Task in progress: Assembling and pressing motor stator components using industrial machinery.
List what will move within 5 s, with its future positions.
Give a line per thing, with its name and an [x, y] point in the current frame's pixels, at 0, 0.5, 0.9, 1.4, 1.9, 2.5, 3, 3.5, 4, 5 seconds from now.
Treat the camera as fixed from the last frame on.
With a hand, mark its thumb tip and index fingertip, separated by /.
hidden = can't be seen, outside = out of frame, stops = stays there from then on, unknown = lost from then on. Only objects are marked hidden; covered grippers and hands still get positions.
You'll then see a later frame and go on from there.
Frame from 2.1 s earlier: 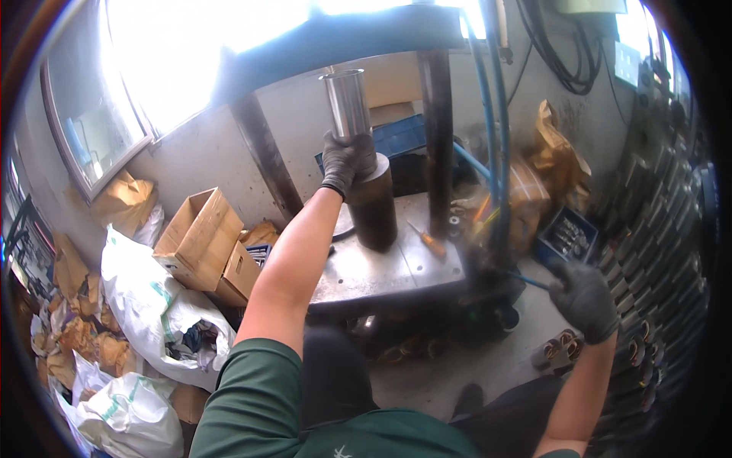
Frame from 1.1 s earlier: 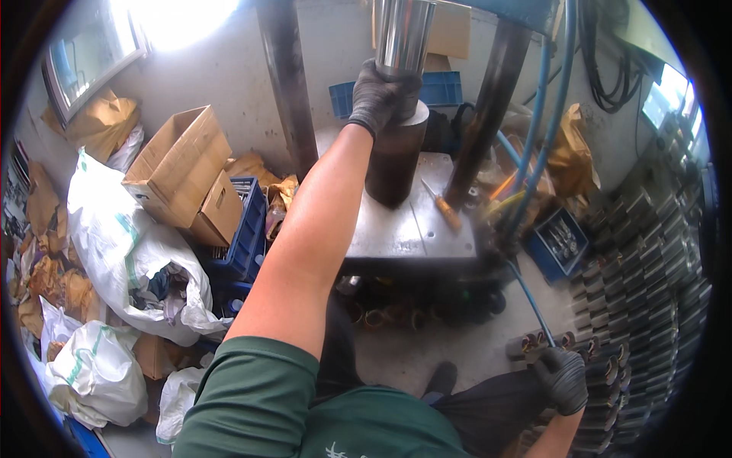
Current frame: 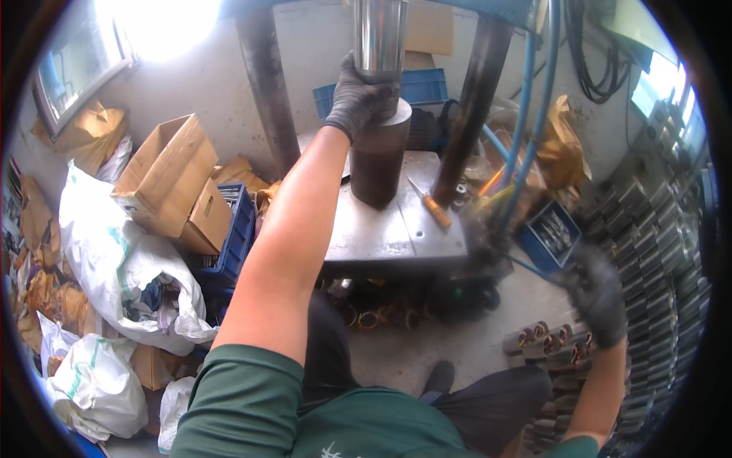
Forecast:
blue press lever with ball knob: [538, 273] [525, 305] [528, 303] [528, 302] [529, 302] [534, 296] [534, 299] [536, 297] [535, 296] hidden
shiny steel motor housing: [379, 37] [374, 35] [383, 41] [381, 47] [384, 55] [385, 58] [385, 63] stops
left hand: [405, 85]/[369, 54] [396, 74]/[372, 53] [378, 57]/[360, 53] [396, 66]/[370, 61] [406, 74]/[374, 59] [407, 79]/[376, 67] [403, 81]/[376, 73] [405, 83]/[383, 77] [404, 84]/[381, 78] [403, 83]/[360, 58]
right hand: [569, 285]/[578, 259] [530, 361]/[535, 363] [532, 361]/[541, 365] [534, 358]/[541, 359] [535, 359]/[542, 361] [550, 348]/[546, 339] [548, 355]/[544, 348] [551, 353]/[547, 344] [554, 351]/[547, 340] [591, 168]/[599, 161]

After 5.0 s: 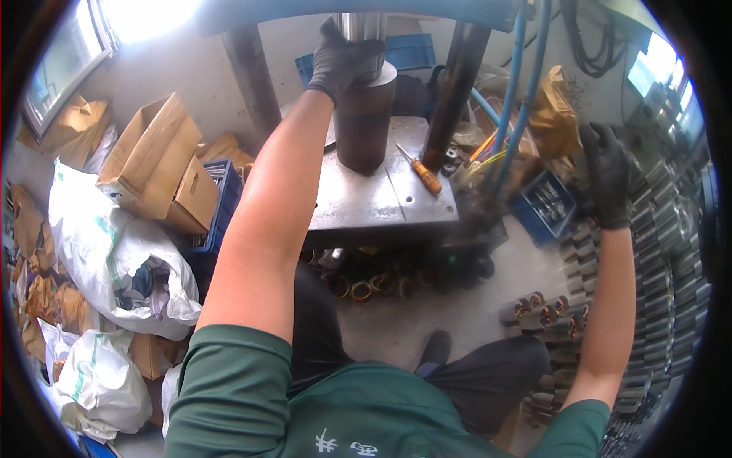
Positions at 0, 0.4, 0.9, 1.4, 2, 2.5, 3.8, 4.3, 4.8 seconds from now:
shiny steel motor housing: [361, 34] [364, 51] [362, 187] [350, 177] [352, 185] [350, 185] [599, 362] [627, 384] hidden
dull grey metal spacer tube: [369, 71] [369, 106] [369, 152] [368, 197] [382, 208] [374, 62] [368, 58] stops
left hand: [381, 48]/[337, 26] [391, 83]/[357, 39] [368, 179]/[359, 178] [337, 151]/[318, 159] [339, 160]/[322, 149] [317, 148]/[320, 151] [414, 275]/[427, 264] [403, 297]/[416, 286] [373, 289]/[379, 279]
right hand: [581, 131]/[590, 126] [576, 141]/[589, 126] [486, 267]/[499, 227] [362, 208]/[378, 171] [391, 230]/[406, 182] [367, 86]/[392, 46] [600, 387]/[600, 383] [635, 397]/[628, 397] [538, 347]/[544, 332]

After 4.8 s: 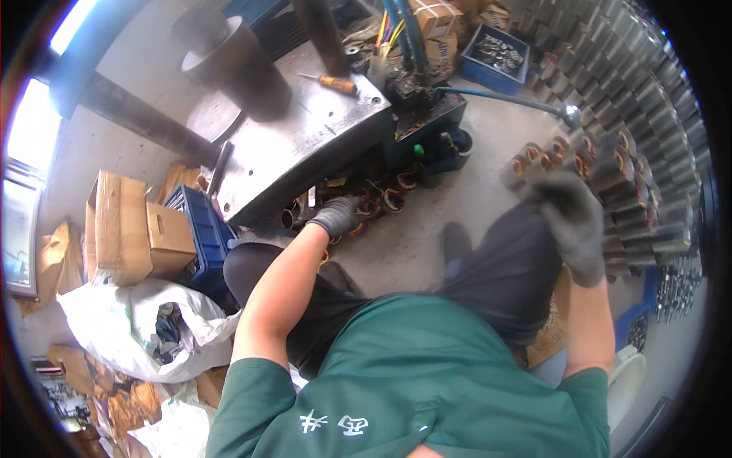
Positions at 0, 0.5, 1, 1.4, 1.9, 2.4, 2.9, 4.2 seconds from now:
wound stator with coloured leads: hidden [314, 239] [322, 240] [361, 200] [363, 124] [363, 109] [369, 116] [362, 137]
left hand: [359, 217]/[361, 205] [345, 253]/[343, 246] [339, 245]/[332, 225] [358, 210]/[354, 178] [327, 124]/[335, 106] [353, 127]/[343, 105] [364, 130]/[342, 111] [380, 160]/[339, 110]
right hand: [544, 201]/[543, 181] [376, 170]/[365, 160] [372, 181]/[365, 173] [384, 162]/[380, 152] [373, 113]/[369, 114] [372, 112]/[371, 97] [371, 128]/[372, 105] [367, 132]/[370, 113]

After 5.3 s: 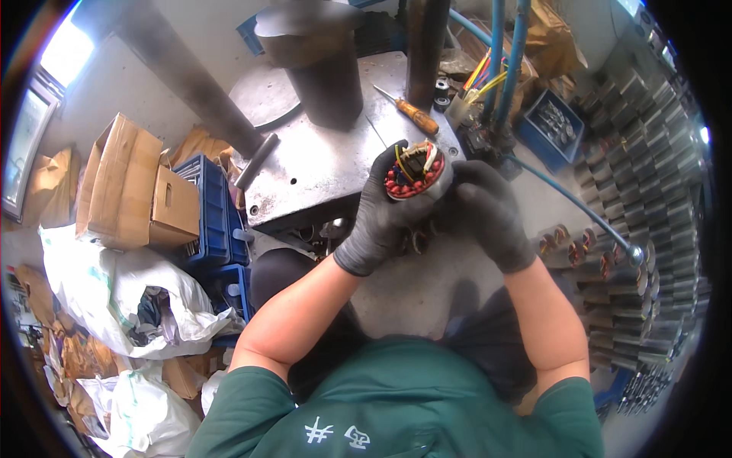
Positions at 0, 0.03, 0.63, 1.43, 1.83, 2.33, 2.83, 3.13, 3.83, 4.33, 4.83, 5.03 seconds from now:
wound stator with coloured leads: [415, 173] [414, 172] [419, 172] [394, 169] [388, 167] [385, 165] [381, 159] [385, 156] [382, 155] [420, 188] [404, 187] [384, 162]
left hand: [438, 204]/[415, 146] [432, 197]/[419, 145] [393, 172]/[418, 157] [337, 162]/[412, 162] [331, 160]/[407, 157] [336, 160]/[405, 152] [330, 157]/[402, 152] [326, 152]/[403, 149] [321, 151]/[404, 145] [436, 222]/[395, 142] [420, 210]/[385, 148] [417, 195]/[366, 117]
right hand: [461, 187]/[448, 167] [459, 186]/[448, 164] [415, 176]/[420, 153] [431, 186]/[424, 159] [442, 182]/[438, 163] [436, 192]/[426, 177] [430, 209]/[425, 184] [434, 228]/[431, 212] [441, 214]/[426, 202] [446, 189]/[435, 164] [431, 201]/[432, 163] [439, 209]/[439, 157]

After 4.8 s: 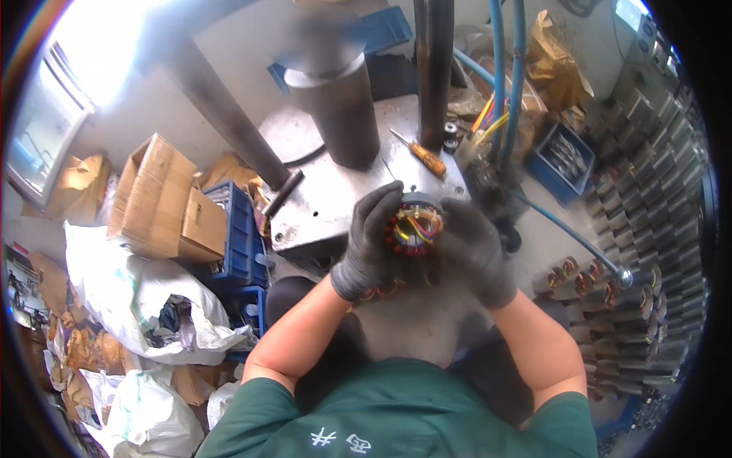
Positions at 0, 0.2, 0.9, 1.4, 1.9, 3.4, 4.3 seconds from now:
wound stator with coloured leads: [414, 224] [402, 203] [308, 16] [307, 18] [320, 15] [313, 15] [313, 15]
shiny steel motor housing: hidden hidden hidden hidden hidden [310, 373] [252, 150]
left hand: [427, 245]/[396, 191] [424, 232]/[382, 164] [328, 20]/[300, 12] [322, 26]/[303, 18] [327, 22]/[315, 16] [318, 383]/[304, 380] [221, 156]/[249, 132]
right hand: [435, 237]/[439, 203] [440, 243]/[442, 199] [401, 264]/[394, 234] [396, 269]/[389, 239] [407, 270]/[399, 240] [583, 112]/[570, 90] [605, 132]/[627, 112]

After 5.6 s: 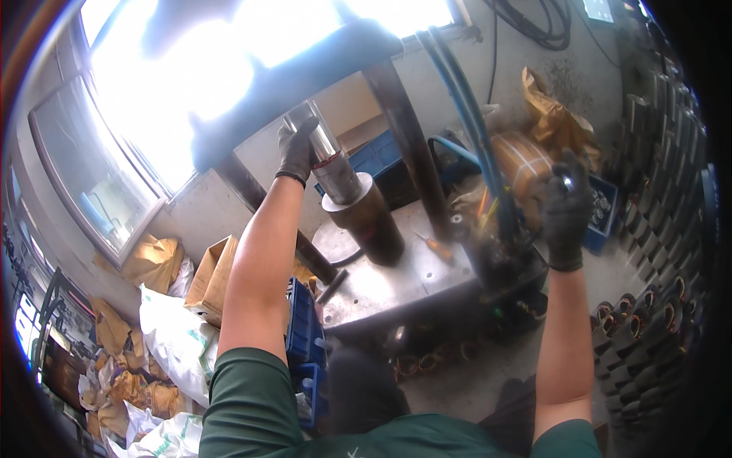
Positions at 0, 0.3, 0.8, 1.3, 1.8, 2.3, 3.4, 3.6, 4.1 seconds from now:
blue press lever with ball knob: hidden hidden [554, 244] [547, 296] stops
shiny steel motor housing: [312, 133] [315, 136] [320, 134] [318, 137] [326, 132] [331, 133] [327, 136] [329, 138] [329, 147]
left hand: [313, 118]/[306, 114] [318, 124]/[301, 121] [329, 136]/[305, 132] [350, 164]/[334, 160] [348, 161]/[334, 158] [352, 161]/[334, 157] [354, 164]/[327, 154] [352, 164]/[325, 154] [342, 160]/[331, 156]
right hand: [557, 177]/[563, 151] [566, 174]/[566, 153] [562, 208]/[559, 193] [560, 363]/[567, 359] [560, 354]/[567, 351] [562, 353]/[567, 349] [557, 364]/[568, 364] [557, 361]/[570, 362] [561, 357]/[570, 359]

